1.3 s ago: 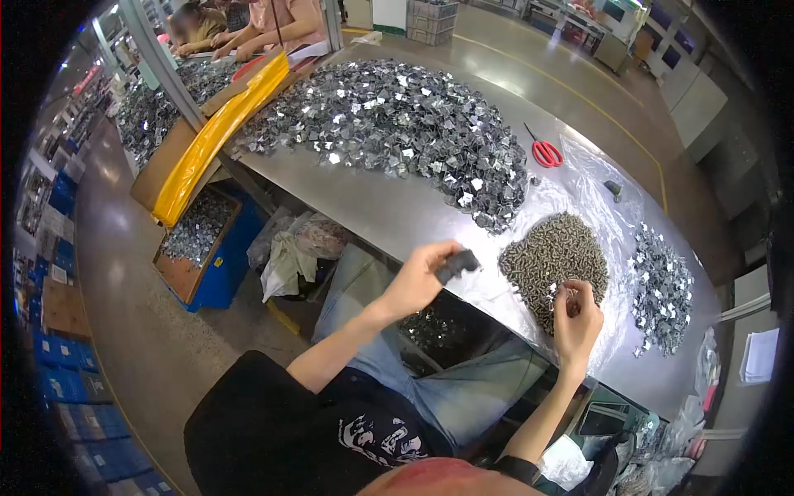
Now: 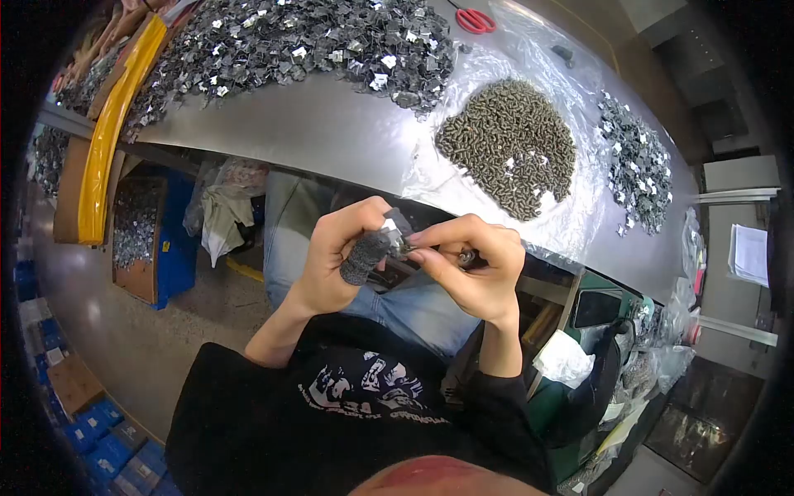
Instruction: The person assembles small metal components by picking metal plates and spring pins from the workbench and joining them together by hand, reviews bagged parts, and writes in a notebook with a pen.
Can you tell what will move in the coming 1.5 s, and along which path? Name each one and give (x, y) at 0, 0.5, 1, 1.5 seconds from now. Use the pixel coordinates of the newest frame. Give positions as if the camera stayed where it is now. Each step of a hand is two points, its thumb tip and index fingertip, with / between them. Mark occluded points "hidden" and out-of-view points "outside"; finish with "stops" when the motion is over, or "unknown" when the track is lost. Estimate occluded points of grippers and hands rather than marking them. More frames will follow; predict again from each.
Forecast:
small shiny metal plate: (392, 228) (399, 255) hidden hidden
left hand: (390, 253)/(388, 247) (402, 280)/(384, 270) (415, 308)/(418, 293) (345, 105)/(349, 87)
right hand: (415, 252)/(418, 240) (420, 268)/(439, 250) (432, 271)/(439, 262) (470, 207)/(473, 202)

